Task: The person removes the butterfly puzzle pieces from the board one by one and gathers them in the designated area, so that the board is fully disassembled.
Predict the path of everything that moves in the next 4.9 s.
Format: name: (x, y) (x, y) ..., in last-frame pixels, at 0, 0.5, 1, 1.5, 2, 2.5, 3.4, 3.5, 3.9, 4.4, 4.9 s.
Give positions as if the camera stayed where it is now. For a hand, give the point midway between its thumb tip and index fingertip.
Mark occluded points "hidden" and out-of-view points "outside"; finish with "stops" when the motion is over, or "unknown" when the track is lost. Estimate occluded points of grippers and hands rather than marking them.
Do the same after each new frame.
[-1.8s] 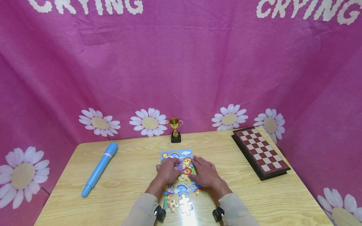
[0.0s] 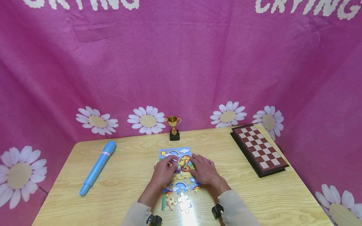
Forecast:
yellow wing puzzle piece: (184, 163) (182, 177) (192, 192) (198, 198) stops
left hand: (180, 159) (180, 172) (188, 186) (195, 192) (186, 183) (169, 171) (170, 169) stops
right hand: (192, 161) (191, 161) (192, 161) (192, 161) (191, 161) (191, 161) (187, 165) (186, 166) (185, 168) stops

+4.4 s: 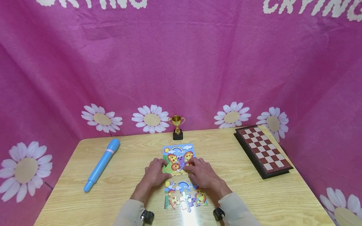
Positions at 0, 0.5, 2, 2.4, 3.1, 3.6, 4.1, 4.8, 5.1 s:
green corner puzzle piece with orange wing: (168, 169) (169, 168) (170, 191) (170, 204) (171, 218) stops
left hand: (172, 167) (172, 166) (168, 184) (168, 197) (169, 208) (170, 198) (171, 174) (177, 166) (177, 164)

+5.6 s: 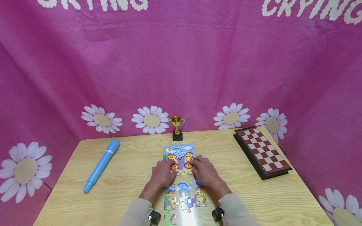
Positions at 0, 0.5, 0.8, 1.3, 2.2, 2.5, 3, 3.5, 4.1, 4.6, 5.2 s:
purple butterfly body puzzle piece: (180, 169) (181, 168) (181, 168) (180, 168) (182, 178) (184, 185) (184, 197) (186, 211) (188, 219) (185, 218) (185, 218)
left hand: (178, 165) (179, 165) (179, 165) (179, 164) (180, 172) (182, 179) (183, 189) (184, 203) (184, 207) (181, 184) (179, 170)

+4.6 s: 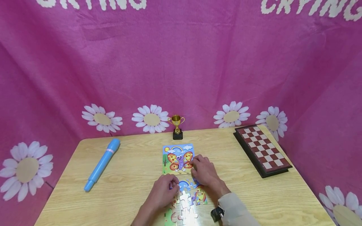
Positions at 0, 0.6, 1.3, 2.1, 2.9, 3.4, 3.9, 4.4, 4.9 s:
corner puzzle piece with red-orange wing spot: (188, 166) (188, 166) (188, 166) (189, 165) (188, 167) (186, 173) (193, 187) (199, 203) (204, 213)
left hand: (181, 182) (179, 168) (186, 162) (188, 164) (187, 158) (186, 164) (192, 178) (198, 193) (205, 201)

